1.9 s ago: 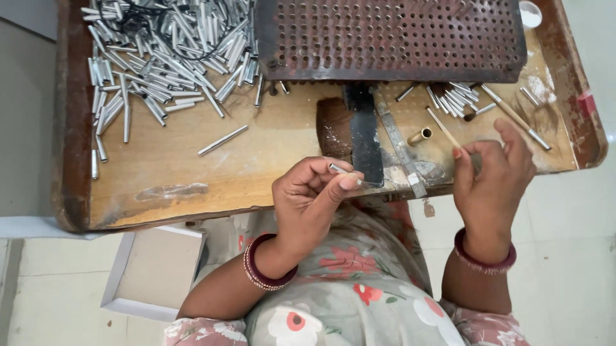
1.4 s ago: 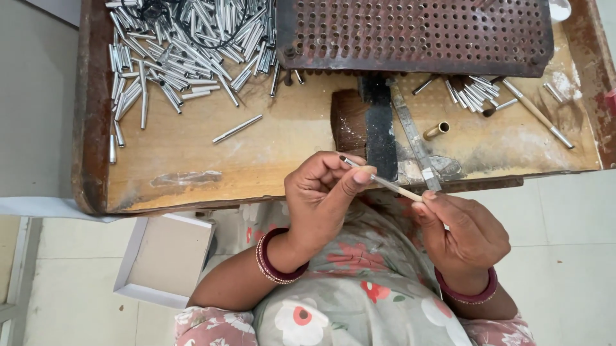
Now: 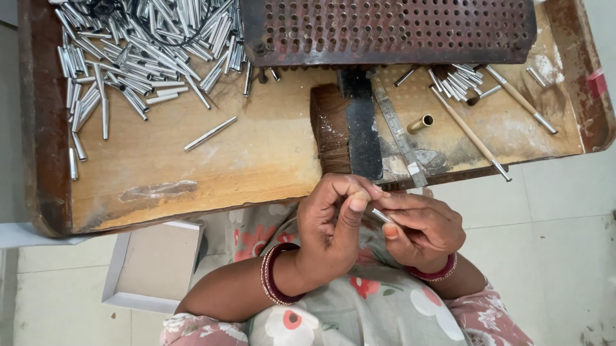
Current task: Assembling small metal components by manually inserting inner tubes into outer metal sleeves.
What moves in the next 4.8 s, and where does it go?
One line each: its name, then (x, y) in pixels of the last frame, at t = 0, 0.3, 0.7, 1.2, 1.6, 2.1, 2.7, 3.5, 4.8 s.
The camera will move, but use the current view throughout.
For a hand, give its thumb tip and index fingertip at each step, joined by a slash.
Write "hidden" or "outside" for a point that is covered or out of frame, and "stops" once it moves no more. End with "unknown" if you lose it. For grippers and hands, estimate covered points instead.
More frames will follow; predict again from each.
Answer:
silver metal ferrule: (383, 217) (386, 206) (420, 200) (424, 196) (469, 113) hidden hidden hidden hidden
small tuft of brown bristles: hidden hidden hidden hidden hidden hidden (326, 164) (329, 159) (446, 139)
left hand: (360, 198)/(362, 199) (389, 215)/(392, 207) (408, 230)/(402, 199) (395, 229)/(378, 218) (344, 176)/(344, 155) (357, 189)/(318, 128) (311, 181)/(308, 150) (327, 175)/(324, 152) (396, 220)/(387, 186)
right hand: (386, 226)/(396, 215) (386, 217)/(396, 208) (422, 207)/(433, 204) (431, 199)/(427, 190) (478, 131)/(481, 117) (369, 178)/(380, 166) (334, 164)/(346, 167) (337, 161)/(346, 157) (456, 136)/(453, 138)

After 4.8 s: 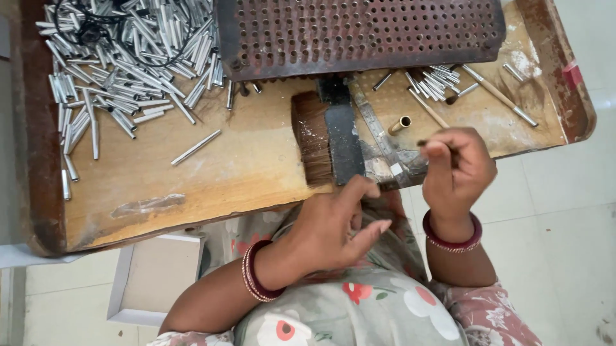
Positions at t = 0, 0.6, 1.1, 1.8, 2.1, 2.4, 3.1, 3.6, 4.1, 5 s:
small tuft of brown bristles: (426, 144) (411, 138) hidden hidden hidden hidden (403, 169) (388, 181) (421, 166) (398, 185)
left hand: (383, 226)/(372, 194) (403, 140)/(418, 88) (384, 136)/(379, 82) (281, 145)/(270, 140) (286, 150)/(276, 148) (289, 150)/(278, 147) (383, 174)/(385, 157) (385, 185)/(386, 187) (166, 118)/(165, 111) (378, 217)/(380, 204)
right hand: (435, 141)/(434, 142) (416, 131)/(417, 129) (397, 157)/(439, 101) (387, 135)/(403, 128) (384, 137)/(404, 130) (395, 127)/(411, 120) (430, 169)/(422, 164) (388, 194)/(394, 175) (435, 167)/(435, 160) (405, 190)/(404, 180)

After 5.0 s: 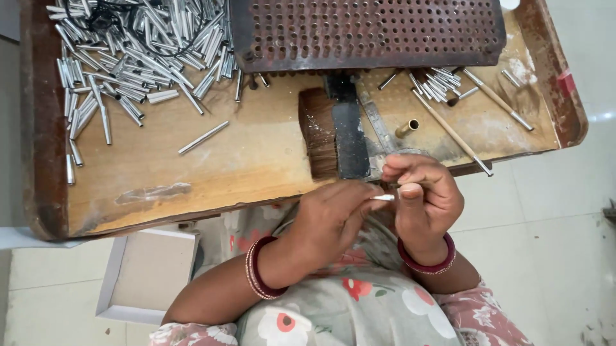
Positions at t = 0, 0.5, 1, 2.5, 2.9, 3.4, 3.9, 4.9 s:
wooden push rod with metal tips: (451, 132) (451, 132) (451, 132) (385, 193) (380, 184) (447, 129) stops
silver metal ferrule: (380, 198) (377, 200) (373, 203) (319, 163) (326, 169) (371, 211) (374, 218) (437, 194)
small tuft of brown bristles: (400, 185) (391, 201) (398, 209) (339, 176) (308, 163) (359, 208) (387, 199) (432, 184)
left hand: (378, 217)/(382, 204) (366, 201)/(363, 191) (362, 204)/(363, 194) (317, 168)/(319, 162) (328, 174)/(325, 175) (375, 221)/(366, 202) (351, 205)/(353, 206) (396, 245)/(385, 220)
right hand: (407, 190)/(406, 181) (403, 201)/(401, 192) (377, 215)/(390, 192) (392, 194)/(405, 188) (385, 188)/(399, 182) (378, 219)/(383, 202) (381, 228)/(389, 212) (441, 196)/(444, 189)

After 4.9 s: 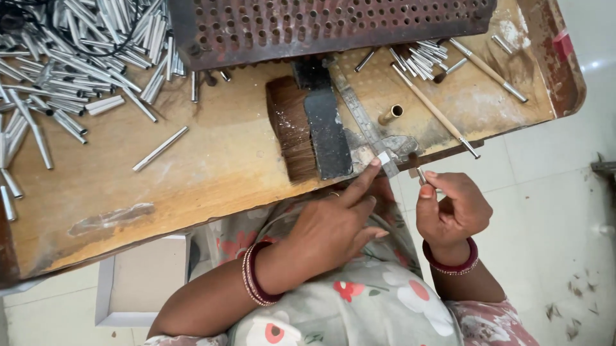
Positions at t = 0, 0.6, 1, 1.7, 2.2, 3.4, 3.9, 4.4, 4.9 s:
silver metal ferrule: (424, 179) (407, 183) hidden hidden hidden hidden hidden hidden hidden
small tuft of brown bristles: (419, 168) (396, 169) hidden hidden hidden hidden hidden hidden hidden
small tuft of brown bristles: hidden hidden hidden hidden (298, 171) (398, 166) (405, 118) hidden hidden
left hand: (383, 237)/(370, 210) (380, 233)/(368, 212) (305, 183)/(292, 91) (233, 192)/(192, 130) (295, 182)/(289, 160) (327, 175)/(326, 180) (391, 125)/(410, 59) (394, 143)/(411, 63) (271, 132)/(261, 146)
right hand: (428, 181)/(431, 173) (416, 186)/(414, 178) (380, 137)/(388, 127) (322, 174)/(328, 165) (310, 166)/(317, 161) (401, 169)/(401, 162) (418, 107)/(417, 108) (392, 163)/(418, 98) (373, 120)/(396, 110)

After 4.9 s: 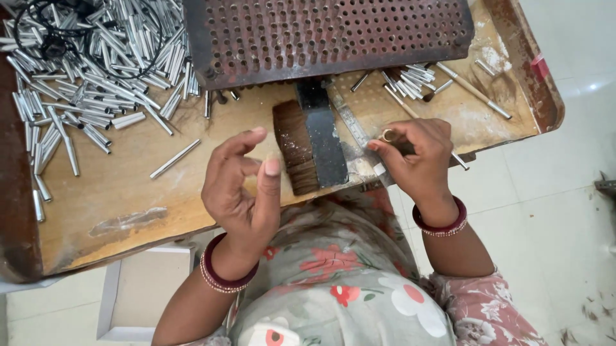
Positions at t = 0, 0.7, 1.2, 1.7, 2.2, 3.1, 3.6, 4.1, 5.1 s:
brass tube mould: (395, 139) (392, 134) (381, 141) stops
silver metal ferrule: hidden hidden hidden hidden hidden (300, 165) (360, 206) (361, 216) (359, 219)
small tuft of brown bristles: hidden hidden (391, 133) (387, 183) (371, 191) (388, 186) (377, 204) (377, 216) hidden
left hand: (276, 156)/(267, 168) (269, 158)/(255, 151) (310, 170)/(298, 161) (375, 185)/(375, 186) (364, 197)/(364, 203) (288, 174)/(305, 153) (344, 211)/(348, 198) (341, 219)/(348, 208) (348, 223)/(349, 213)
right hand: (370, 143)/(391, 134) (374, 143)/(395, 128) (386, 131)/(396, 136) (407, 185)/(400, 181) (367, 197)/(376, 191) (389, 192)/(391, 182) (392, 203)/(387, 194) (379, 211)/(383, 203) (384, 288)/(382, 194)

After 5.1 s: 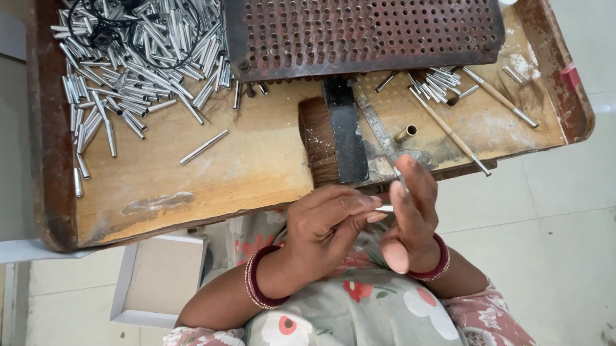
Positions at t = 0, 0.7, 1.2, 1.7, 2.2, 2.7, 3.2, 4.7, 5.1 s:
wooden push rod with metal tips: (449, 132) (435, 146) (379, 191) (431, 135) stops
silver metal ferrule: (381, 209) (329, 171) (325, 172) (368, 205) (374, 217) (375, 211) (408, 213) hidden hidden
small tuft of brown bristles: hidden hidden (307, 164) (360, 200) (361, 202) (361, 203) (398, 198) hidden hidden
left hand: (369, 212)/(372, 202) (330, 175)/(329, 170) (327, 177)/(327, 173) (372, 212)/(371, 202) (354, 205)/(355, 203) (372, 215)/(372, 201) (400, 232)/(392, 211) (336, 212)/(304, 146) (290, 178)/(276, 155)
right hand: (405, 275)/(407, 182) (444, 149)/(453, 151) (393, 196)/(404, 191) (377, 223)/(385, 194) (374, 223)/(379, 207) (369, 218)/(378, 209) (406, 222)/(419, 211) (348, 199)/(357, 186) (326, 179)/(332, 176)

